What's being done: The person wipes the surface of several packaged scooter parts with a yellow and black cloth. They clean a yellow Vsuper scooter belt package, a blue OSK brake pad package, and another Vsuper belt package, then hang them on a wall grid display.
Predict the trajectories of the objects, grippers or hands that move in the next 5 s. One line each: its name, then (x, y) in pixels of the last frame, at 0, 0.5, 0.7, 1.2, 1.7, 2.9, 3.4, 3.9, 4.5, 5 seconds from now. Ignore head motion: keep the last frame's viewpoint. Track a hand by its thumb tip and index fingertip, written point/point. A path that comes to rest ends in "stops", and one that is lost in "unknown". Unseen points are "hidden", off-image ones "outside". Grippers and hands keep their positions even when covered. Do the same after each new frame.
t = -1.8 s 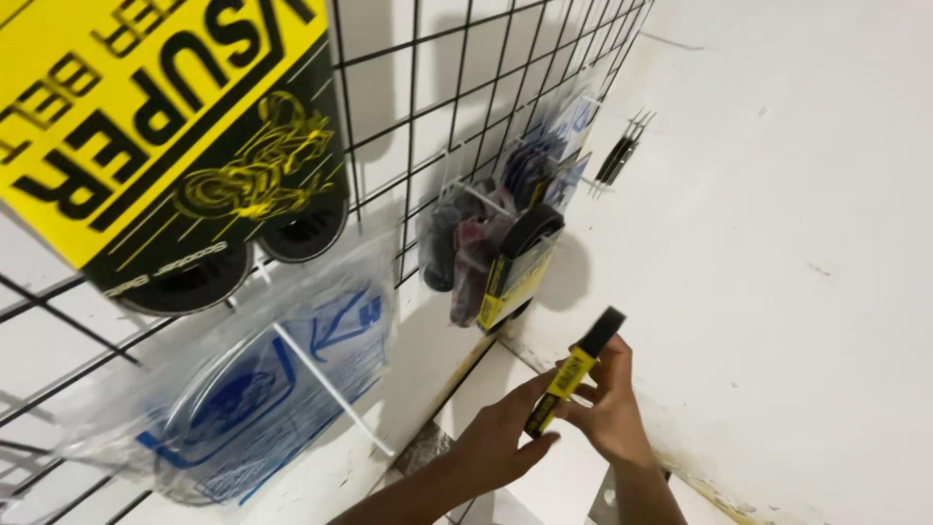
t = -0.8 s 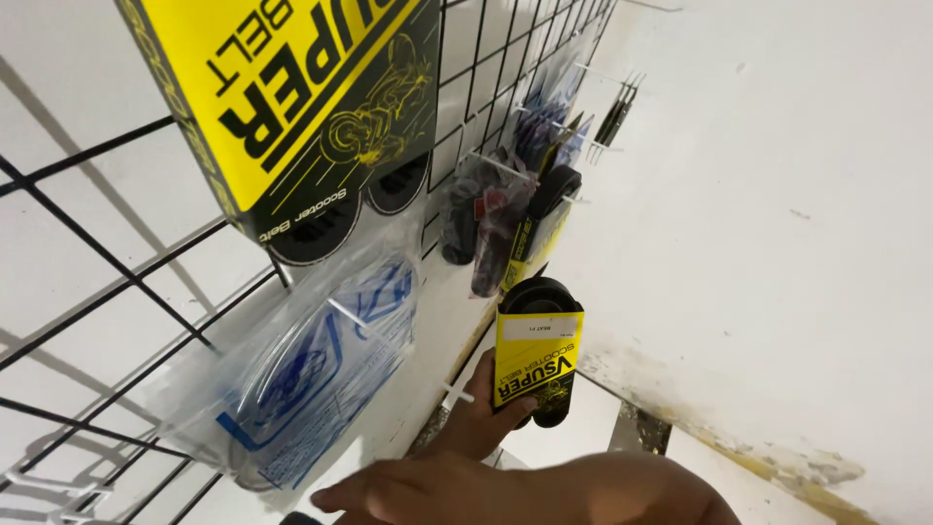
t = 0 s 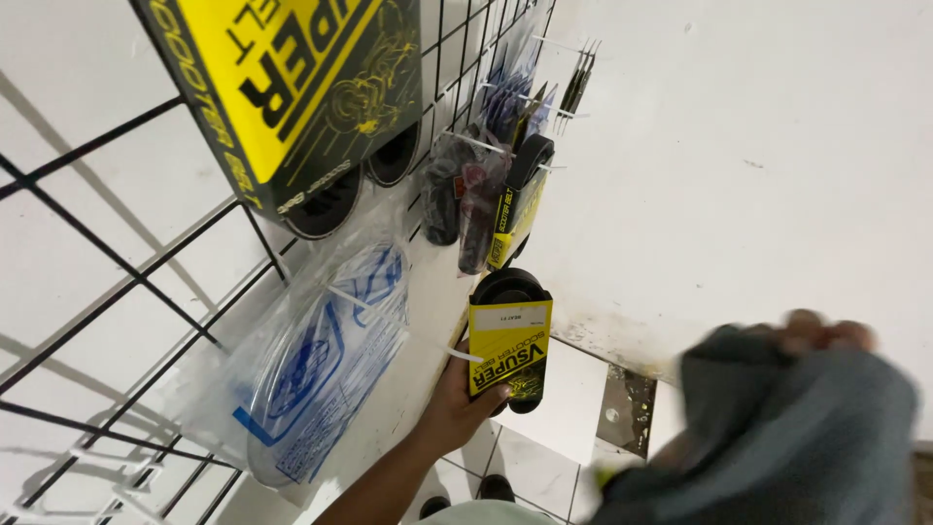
yellow Vsuper scooter belt package: (509, 343) (511, 339) (514, 343) (507, 395) outside outside outside outside outside outside
yellow and black cloth: (780, 435) (647, 379) (611, 407) (586, 487) outside outside outside outside outside outside
left hand: (504, 393)/(496, 343) (498, 391)/(491, 336) (499, 395)/(494, 344) (492, 453)/(490, 397) outside outside outside outside outside outside
right hand: (652, 364)/(656, 363) (705, 363)/(701, 350) (673, 385)/(664, 373) (656, 478)/(643, 467) outside outside outside outside outside outside

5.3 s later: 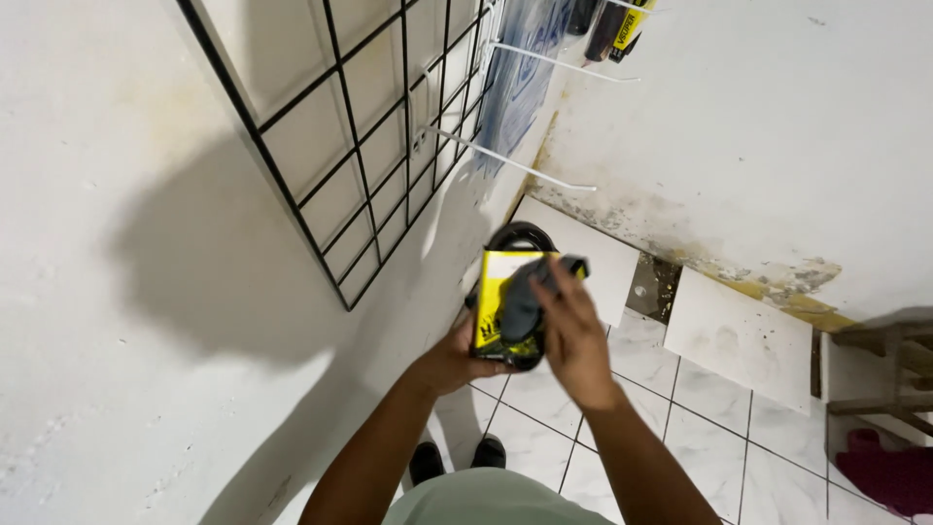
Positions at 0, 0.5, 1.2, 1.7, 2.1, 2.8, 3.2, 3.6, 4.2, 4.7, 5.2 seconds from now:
yellow Vsuper scooter belt package: (510, 296) (488, 298) (486, 301) (494, 299) (494, 302) (502, 307) (506, 320) (509, 338) (508, 342) (503, 341) (504, 348)
yellow and black cloth: (534, 298) (534, 360) (561, 380) (517, 338) (515, 336) (526, 337) (534, 324) (526, 349) (526, 353) (535, 366) (541, 368)
left hand: (504, 369)/(496, 296) (483, 374)/(480, 308) (484, 376)/(471, 303) (479, 385)/(479, 309) (483, 386)/(484, 315) (489, 389)/(485, 321) (498, 400)/(498, 327) (491, 418)/(504, 341) (484, 425)/(500, 355) (482, 433)/(495, 353) (477, 438)/(505, 356)
right hand: (545, 308)/(526, 282) (576, 352)/(559, 330) (606, 336)/(605, 326) (511, 362)/(518, 310) (512, 352)/(518, 310) (513, 369)/(510, 329) (511, 360)/(511, 317) (499, 381)/(508, 330) (476, 405)/(489, 349) (503, 415)/(517, 362) (514, 419)/(524, 365)

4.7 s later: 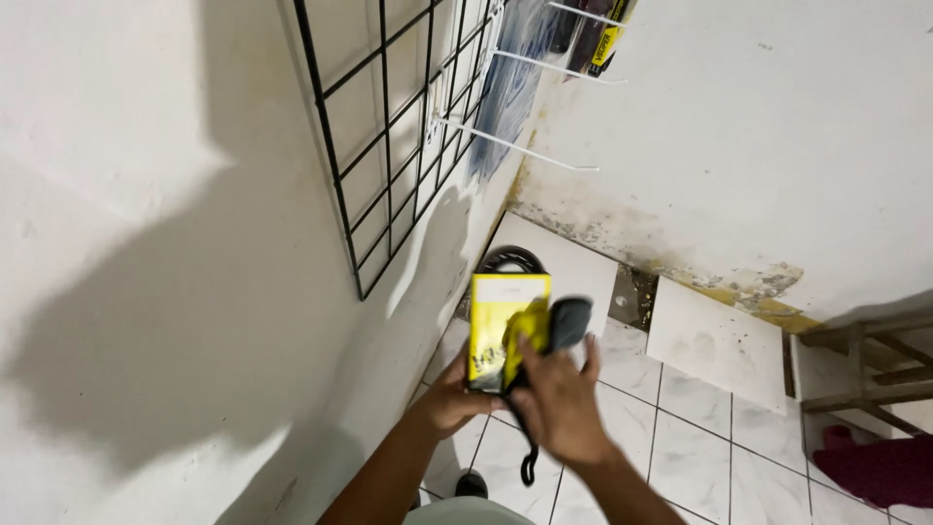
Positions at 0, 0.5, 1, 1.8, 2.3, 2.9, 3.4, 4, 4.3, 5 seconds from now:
yellow Vsuper scooter belt package: (507, 322) (510, 327) (497, 306) (503, 300) (493, 293) (470, 290) (469, 297) (462, 307) (461, 301) (482, 296)
yellow and black cloth: (542, 340) (548, 340) (532, 352) (533, 374) (551, 356) (513, 359) (503, 369) (510, 372) (513, 356) (542, 340)
left hand: (490, 412)/(499, 335) (488, 414)/(510, 335) (447, 326)/(500, 315) (454, 316)/(510, 308) (456, 322)/(493, 298) (424, 312)/(474, 304) (422, 322)/(474, 318) (415, 328)/(475, 310) (417, 329)/(472, 305) (436, 323)/(484, 311)
right hand: (514, 387)/(525, 336) (525, 390)/(532, 338) (520, 402)/(522, 369) (481, 441)/(487, 377) (492, 412)/(506, 351) (476, 411)/(464, 362) (467, 426)/(452, 377) (481, 421)/(461, 382) (487, 411)/(468, 364) (501, 392)/(493, 347)

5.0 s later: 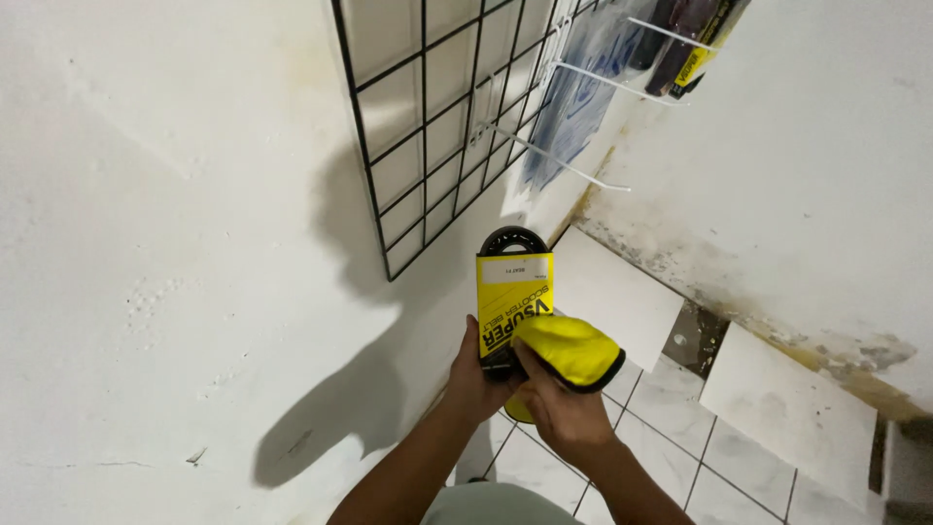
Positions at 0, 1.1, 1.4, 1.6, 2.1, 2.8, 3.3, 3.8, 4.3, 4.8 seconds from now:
yellow Vsuper scooter belt package: (515, 302) (535, 309) (548, 307) (530, 308) (526, 306) (520, 305) (520, 303) (526, 316) (552, 308) (548, 312)
yellow and black cloth: (566, 354) (541, 371) (570, 342) (536, 374) (555, 366) (570, 378) (557, 407) (537, 396) (550, 361) (551, 361)
left hand: (466, 319)/(514, 316) (485, 321)/(524, 327) (491, 335)/(521, 337) (481, 319)/(519, 328) (479, 323)/(518, 326) (475, 316)/(521, 309) (463, 315)/(533, 305) (474, 339)/(531, 331) (497, 350)/(530, 361) (489, 340)/(527, 338)
right hand: (515, 398)/(514, 351) (490, 412)/(491, 355) (503, 383)/(514, 319) (488, 416)/(489, 355) (501, 401)/(510, 344) (545, 417)/(554, 377) (540, 455)/(557, 403) (489, 454)/(505, 392) (508, 397)/(531, 332) (508, 394)/(521, 342)

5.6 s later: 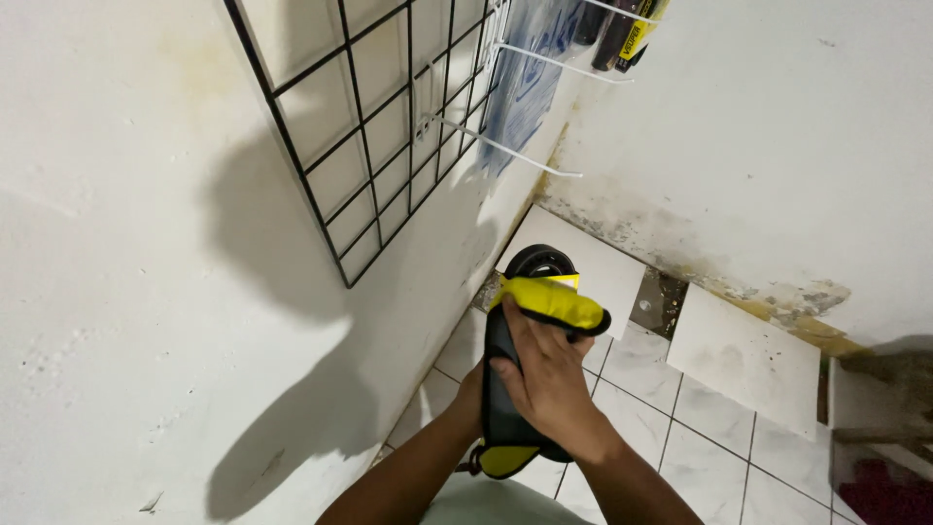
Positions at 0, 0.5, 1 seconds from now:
yellow Vsuper scooter belt package: (538, 283) (505, 294) (516, 290)
yellow and black cloth: (532, 343) (528, 365) (539, 342)
left hand: (475, 329)/(504, 334) (456, 322)/(485, 318) (472, 342)/(500, 344)
right hand: (496, 362)/(510, 302) (489, 407)/(497, 355) (506, 356)/(522, 298)

